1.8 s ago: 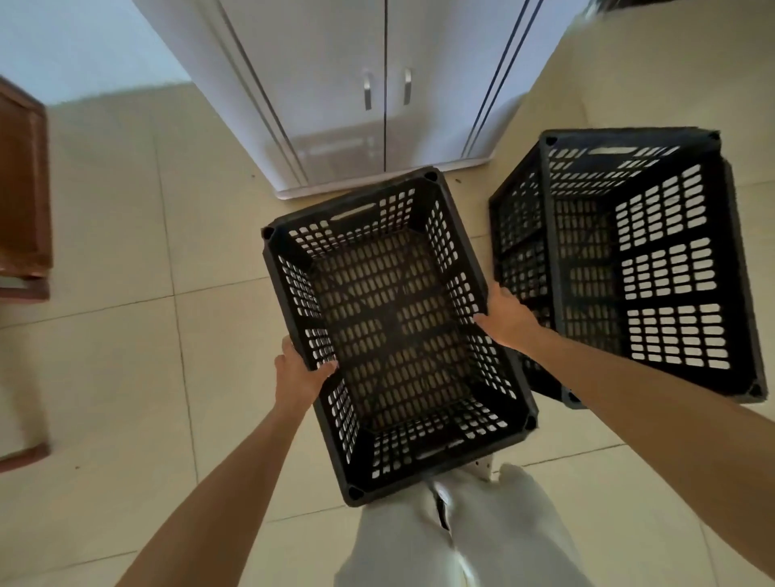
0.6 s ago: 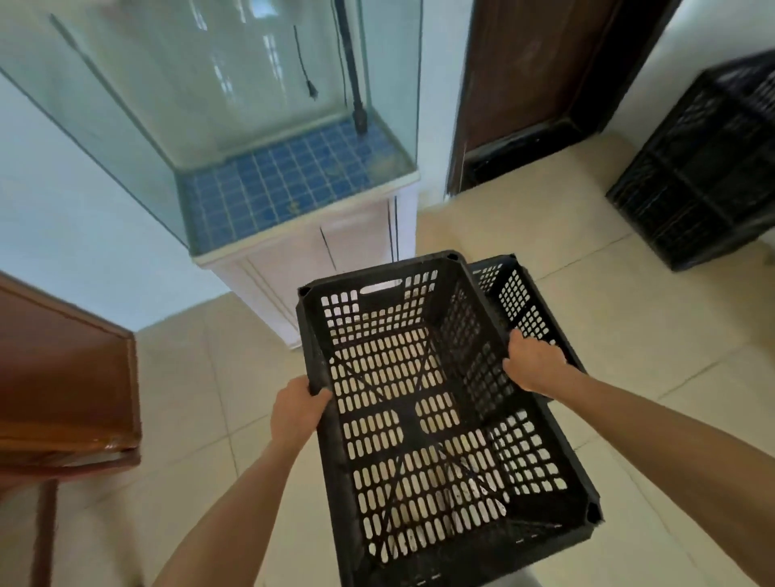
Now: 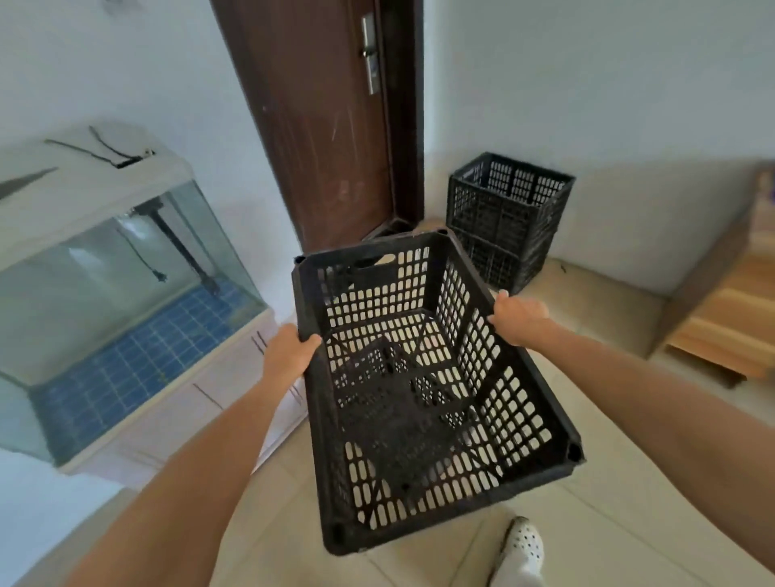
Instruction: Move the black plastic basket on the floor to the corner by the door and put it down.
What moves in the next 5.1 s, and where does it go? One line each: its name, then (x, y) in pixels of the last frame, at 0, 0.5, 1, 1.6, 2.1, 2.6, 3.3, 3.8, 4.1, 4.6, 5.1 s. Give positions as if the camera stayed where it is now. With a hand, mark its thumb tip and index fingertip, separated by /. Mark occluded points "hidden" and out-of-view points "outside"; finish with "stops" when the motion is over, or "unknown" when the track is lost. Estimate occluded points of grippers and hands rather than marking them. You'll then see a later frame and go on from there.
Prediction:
black plastic basket: (418, 387) (545, 286) (561, 219) (571, 164) (576, 143) (547, 130) (531, 126) (532, 126) (533, 127) (538, 121) (542, 113)
left hand: (317, 335)/(309, 343) (456, 224)/(445, 233) (492, 171)/(488, 175) (517, 125)/(511, 129) (525, 122)/(520, 127) (502, 119)/(499, 122) (492, 122)/(486, 129) (491, 124)/(486, 128) (496, 129)/(487, 132) (524, 132)/(509, 122) (563, 131)/(558, 146)
right hand: (488, 312)/(504, 301) (622, 230)/(627, 228) (624, 176)/(636, 176) (623, 135)/(634, 133) (609, 111)/(617, 108) (568, 104)/(574, 102) (539, 102)/(540, 99) (541, 103)/(540, 105) (542, 104)/(541, 104) (551, 112)/(540, 103) (570, 123)/(566, 130)

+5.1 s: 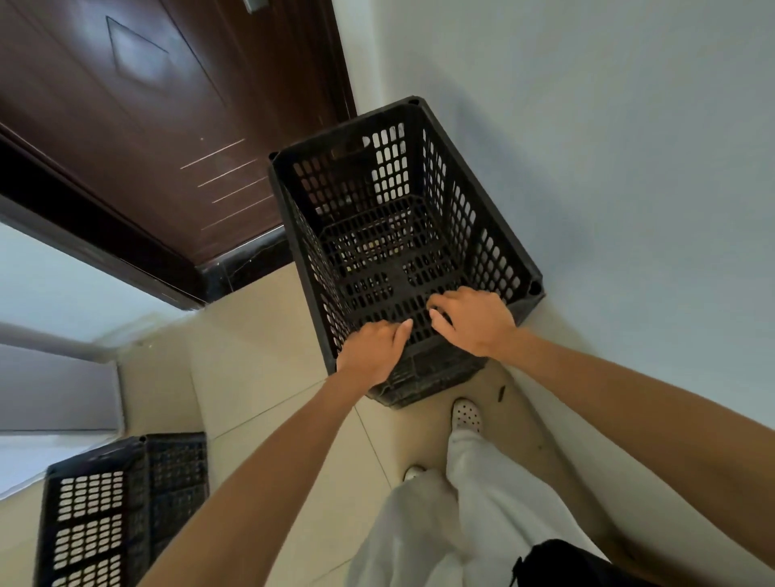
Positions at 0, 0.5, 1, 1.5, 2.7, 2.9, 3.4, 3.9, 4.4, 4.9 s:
black plastic basket: (397, 248) (397, 249) (396, 243) (392, 241) (356, 223) (362, 218) (379, 220) (383, 218) (370, 195) (362, 194)
left hand: (407, 323)/(403, 336) (400, 316)/(401, 316) (316, 258)/(310, 230) (294, 213)/(295, 196) (319, 188)/(337, 154) (356, 153)/(372, 111) (388, 129)/(412, 90) (386, 135)/(409, 92) (354, 100)/(369, 76) (224, 110)/(237, 95)
right hand: (432, 312)/(435, 307) (434, 311)/(428, 300) (387, 260)/(378, 243) (312, 240)/(323, 238) (297, 201)/(317, 195) (370, 154)/(386, 131) (431, 141)/(443, 120) (433, 145)/(443, 119) (398, 104)/(419, 79) (267, 83)/(280, 71)

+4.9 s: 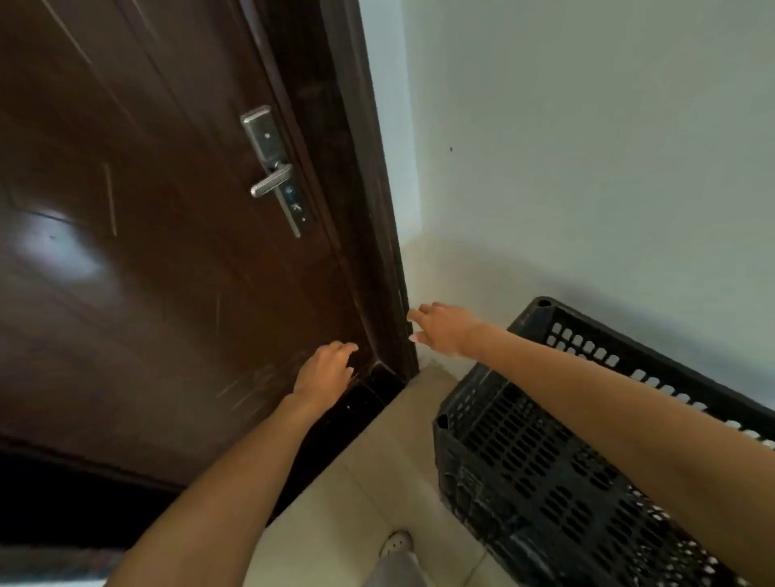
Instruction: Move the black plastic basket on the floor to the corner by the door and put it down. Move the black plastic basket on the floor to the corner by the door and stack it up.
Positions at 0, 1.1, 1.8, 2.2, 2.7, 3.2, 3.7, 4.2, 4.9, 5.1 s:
left hand: (349, 366)/(355, 343) outside unknown
right hand: (411, 333)/(410, 312) outside outside outside unknown

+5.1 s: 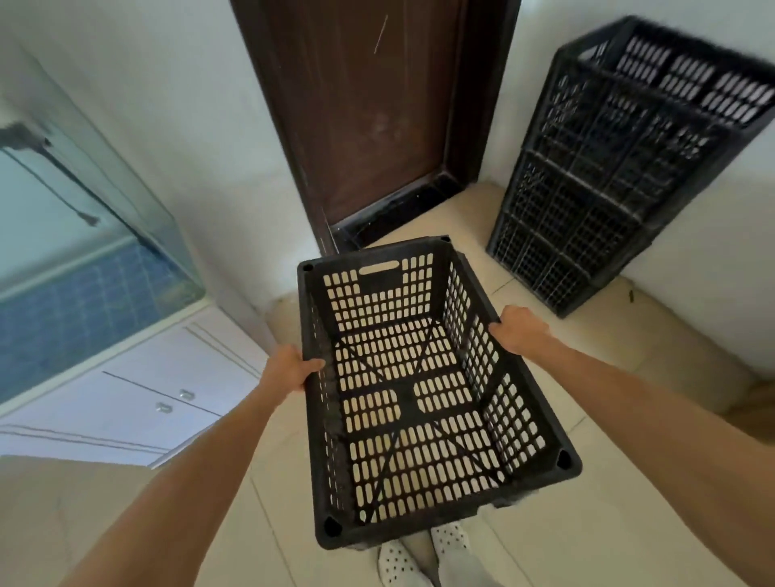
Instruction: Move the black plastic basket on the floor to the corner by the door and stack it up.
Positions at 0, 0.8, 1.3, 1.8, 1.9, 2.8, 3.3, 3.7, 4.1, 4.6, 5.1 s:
black plastic basket: (418, 390) (582, 219) (696, 66) (724, 16) (725, 13) (718, 24) (710, 25) (744, 3) outside outside outside
left hand: (323, 361)/(311, 358) (541, 69)/(529, 92) outside outside outside outside outside outside outside outside outside
right hand: (496, 321)/(505, 328) outside outside outside outside outside outside outside outside outside outside

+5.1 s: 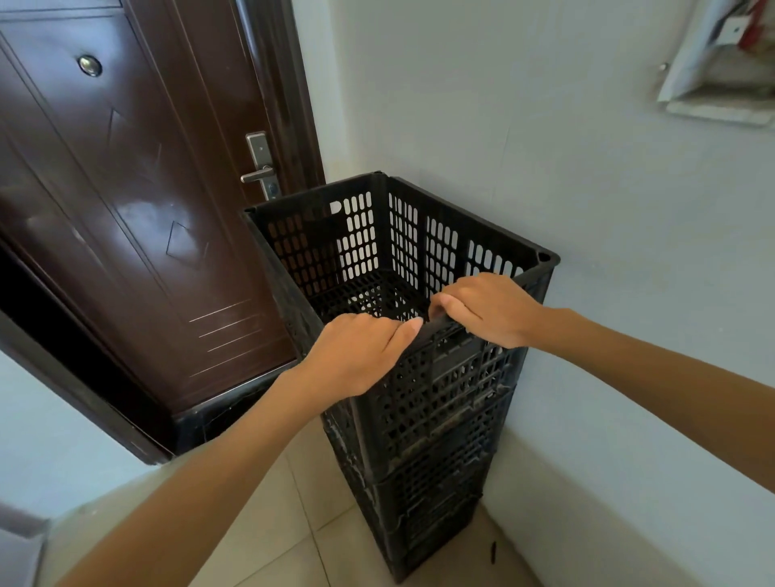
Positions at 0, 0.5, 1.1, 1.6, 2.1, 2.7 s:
black plastic basket: (400, 303) (363, 297) (343, 295) (333, 283) (338, 273) (365, 288)
left hand: (410, 319)/(393, 337) (276, 283)/(288, 265) (261, 238)/(278, 217) (272, 217)/(295, 209) (296, 207)/(311, 178) (363, 197)/(384, 166)
right hand: (441, 294)/(436, 314) (292, 288)/(288, 269) (272, 263)/(278, 226) (263, 256)/(265, 233) (300, 203)/(315, 186) (393, 191)/(408, 180)

